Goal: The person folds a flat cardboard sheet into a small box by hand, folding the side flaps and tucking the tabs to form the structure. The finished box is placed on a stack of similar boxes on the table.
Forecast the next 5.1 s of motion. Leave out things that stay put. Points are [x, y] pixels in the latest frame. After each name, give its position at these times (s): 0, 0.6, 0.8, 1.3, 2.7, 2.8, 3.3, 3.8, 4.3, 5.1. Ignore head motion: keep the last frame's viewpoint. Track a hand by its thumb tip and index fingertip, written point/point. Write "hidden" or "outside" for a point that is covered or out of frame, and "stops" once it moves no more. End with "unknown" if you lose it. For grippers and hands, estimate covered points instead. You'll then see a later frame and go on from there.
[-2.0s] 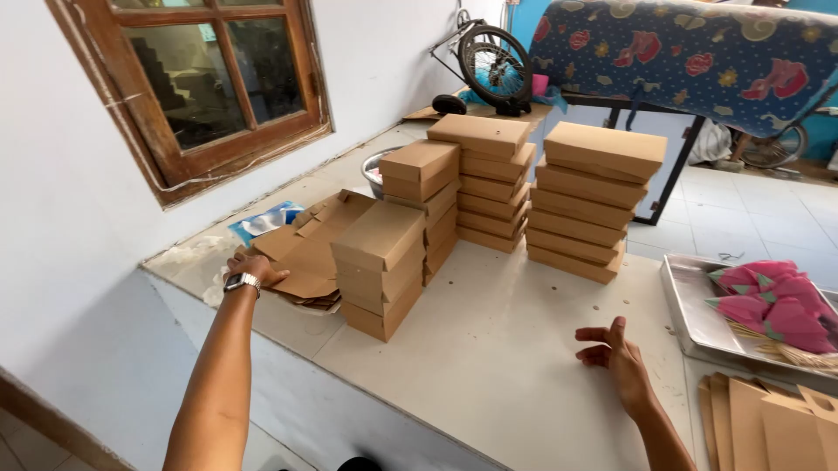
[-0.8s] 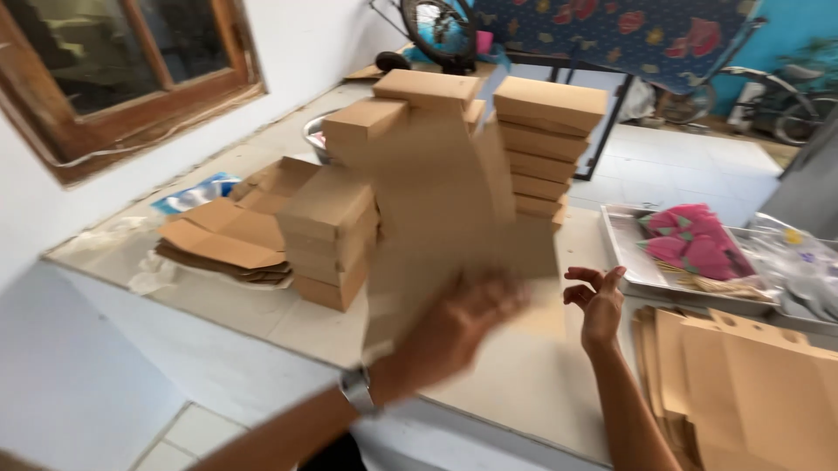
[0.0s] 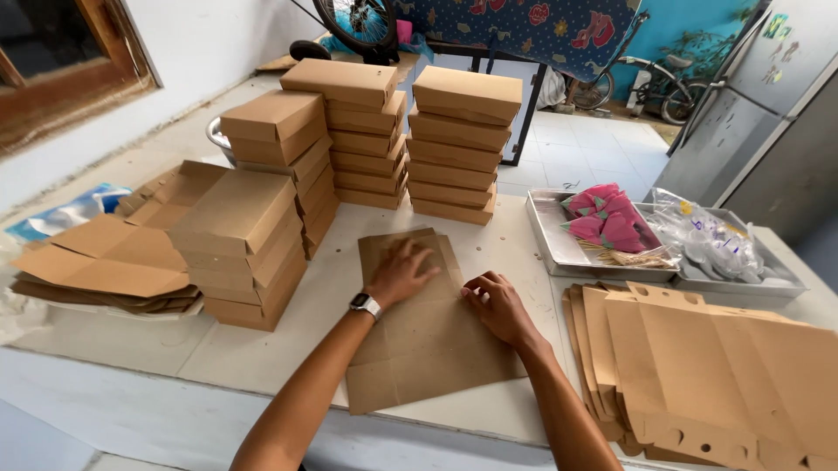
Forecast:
flat brown cardboard box blank: [426, 324] [426, 330] [437, 336] [424, 313] [465, 307] [471, 298] [446, 334] [452, 331] [458, 331] [447, 322]
left hand: [440, 269]/[434, 250] [431, 270]/[427, 252] [437, 274]/[439, 269] [394, 222]/[406, 224] [423, 251]/[421, 258] [414, 247]/[415, 253] [409, 242]/[410, 248] [443, 323]/[429, 329] [446, 355]/[446, 358] [420, 272]/[438, 291]
right hand: [465, 292]/[465, 290] [429, 459]/[421, 377] [445, 408]/[435, 399] [476, 364]/[480, 361] [469, 370]/[461, 335] [461, 365]/[459, 350] [457, 350]/[455, 344] [444, 379]/[452, 365] [460, 398]/[475, 354] [478, 328]/[477, 301]

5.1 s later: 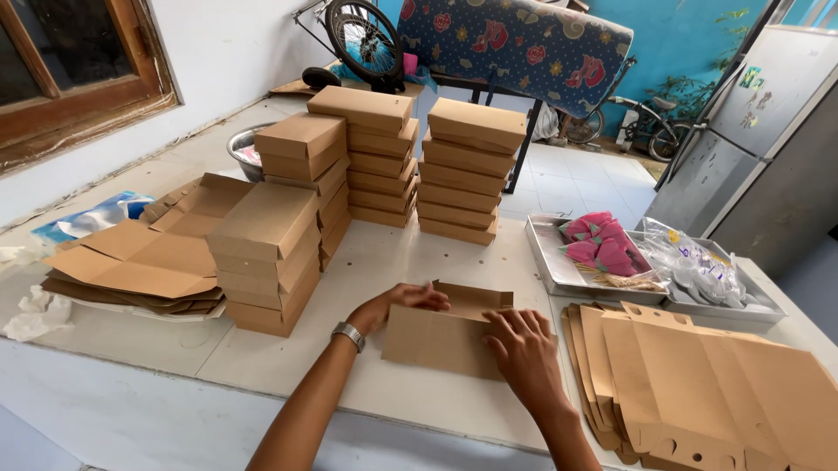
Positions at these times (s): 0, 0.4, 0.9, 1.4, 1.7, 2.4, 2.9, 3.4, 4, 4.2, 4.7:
flat brown cardboard box blank: [456, 334] [449, 331] [448, 337] [457, 379] [442, 362] [444, 360] [444, 371] [447, 381] [432, 387] [429, 389] [435, 383]
left hand: [434, 284]/[448, 303] [436, 305]/[435, 299] [428, 284]/[437, 298] [447, 323]/[444, 289] [412, 286]/[436, 262] [437, 302]/[441, 271] [440, 297]/[441, 270] [430, 305]/[439, 282] [430, 311]/[437, 289] [429, 302]/[435, 292] [439, 293]/[438, 291]
right hand: [485, 339]/[485, 314] [467, 349]/[464, 330] [455, 361]/[473, 327] [474, 348]/[464, 351] [479, 304]/[472, 296] [473, 300]/[471, 280] [453, 314]/[464, 287] [458, 316]/[462, 296] [455, 334]/[454, 313] [456, 333]/[456, 324] [471, 308]/[471, 308]

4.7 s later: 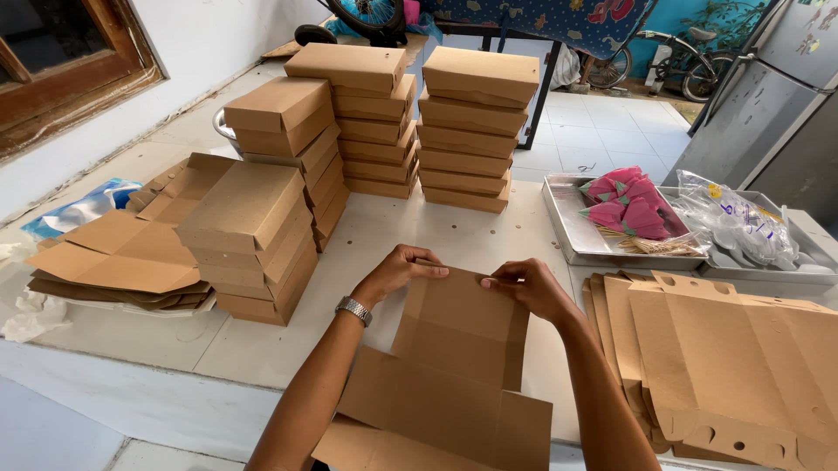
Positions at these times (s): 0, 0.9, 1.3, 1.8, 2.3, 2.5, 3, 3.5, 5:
flat brown cardboard box blank: [448, 373] [468, 310] [472, 318] [511, 339] [500, 365] [498, 363] [485, 331] [466, 315] [475, 326]
left hand: [449, 275]/[447, 272] [395, 216]/[405, 226] [373, 206]/[414, 222] [424, 264]/[438, 243] [462, 300]/[466, 281] [457, 286]/[462, 268] [478, 441]/[470, 399] [446, 352]/[455, 335] [455, 350]/[463, 337]
right hand: [486, 289]/[485, 288] [468, 410]/[465, 401] [482, 410]/[481, 408] [584, 362]/[652, 364] unknown

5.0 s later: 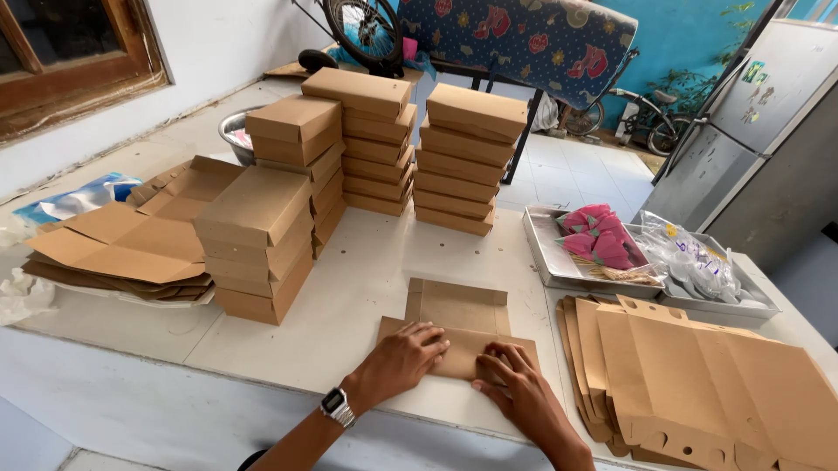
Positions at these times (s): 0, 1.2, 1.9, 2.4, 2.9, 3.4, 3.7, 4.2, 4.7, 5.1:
flat brown cardboard box blank: [458, 334] [442, 357] [440, 355] [440, 358] [455, 352] [451, 348] [447, 346] [447, 347] [453, 348] [444, 298]
left hand: [439, 355]/[447, 344] [436, 321]/[423, 317] [436, 287]/[435, 286] [439, 291]/[443, 276] [439, 350]/[443, 340] [417, 312]/[433, 310] [430, 328]/[430, 326] [443, 333]/[446, 312] [441, 332]/[448, 304] [395, 252]/[386, 258]
right hand: [473, 386]/[475, 359] [454, 436]/[460, 403] [461, 290]/[465, 294] [471, 295]/[468, 286] [467, 332]/[466, 324] [470, 321]/[468, 322] [462, 336]/[455, 335] [455, 341]/[455, 310] [483, 283]/[478, 286] [548, 241]/[530, 256]

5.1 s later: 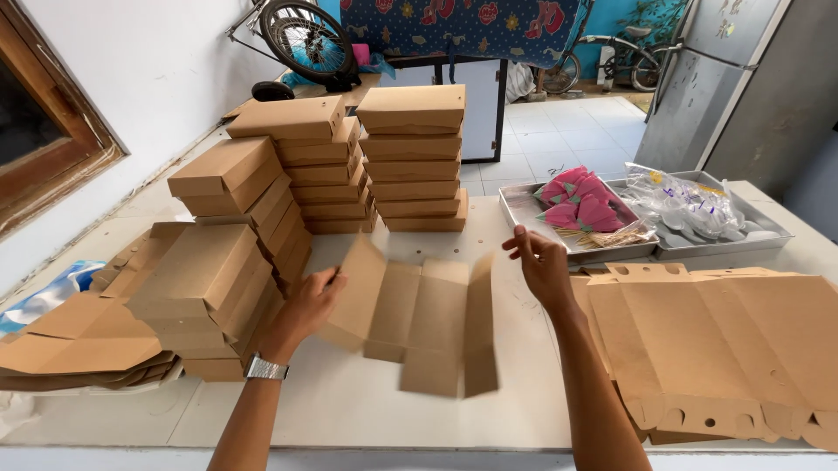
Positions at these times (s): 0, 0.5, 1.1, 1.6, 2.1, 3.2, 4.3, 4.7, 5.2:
flat brown cardboard box blank: [416, 314] [434, 325] [421, 344] [412, 347] [419, 347] [414, 345] [410, 359] [411, 351] [425, 355]
left hand: [352, 279]/[348, 286] [407, 310]/[411, 293] [448, 293]/[427, 266] [435, 276]/[429, 272] [443, 297]/[446, 286] [443, 306]/[415, 265] [452, 333]/[440, 288] [445, 296]/[420, 272] [435, 310]/[428, 275]
right hand: [511, 228]/[498, 248] [488, 290]/[501, 292] [474, 288]/[491, 247] [456, 283]/[467, 311] [469, 300]/[463, 301] [449, 309]/[454, 285] [463, 286]/[474, 291] [461, 315]/[454, 293] [471, 310]/[466, 267]

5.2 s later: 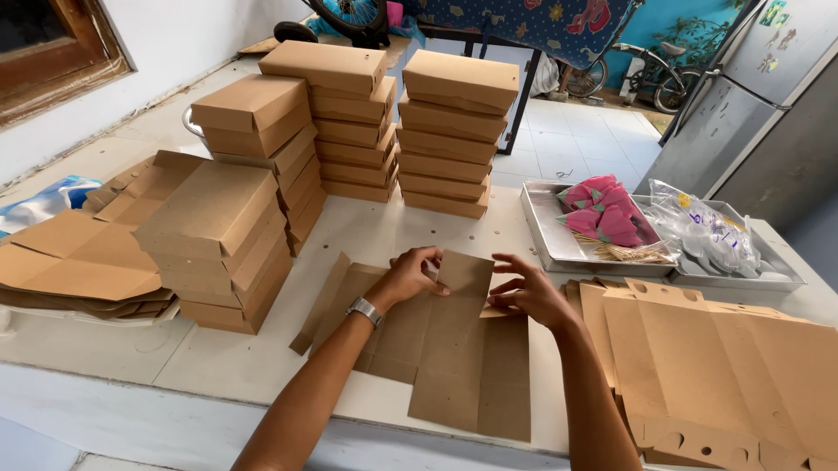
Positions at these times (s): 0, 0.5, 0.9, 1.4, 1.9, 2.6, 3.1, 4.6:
left hand: [448, 296]/[445, 260] [446, 296]/[458, 299] [477, 335]/[479, 312] [490, 344]/[486, 303] [413, 319]/[406, 270] [415, 301]/[421, 288] [430, 313]/[431, 299] [386, 291]/[385, 276]
right hand: [490, 304]/[491, 258] [498, 264]/[483, 276] [514, 245]/[489, 275] [520, 244]/[494, 279] [477, 317]/[473, 297] [489, 291]/[479, 287] [491, 290]/[483, 288] [496, 277]/[488, 275]

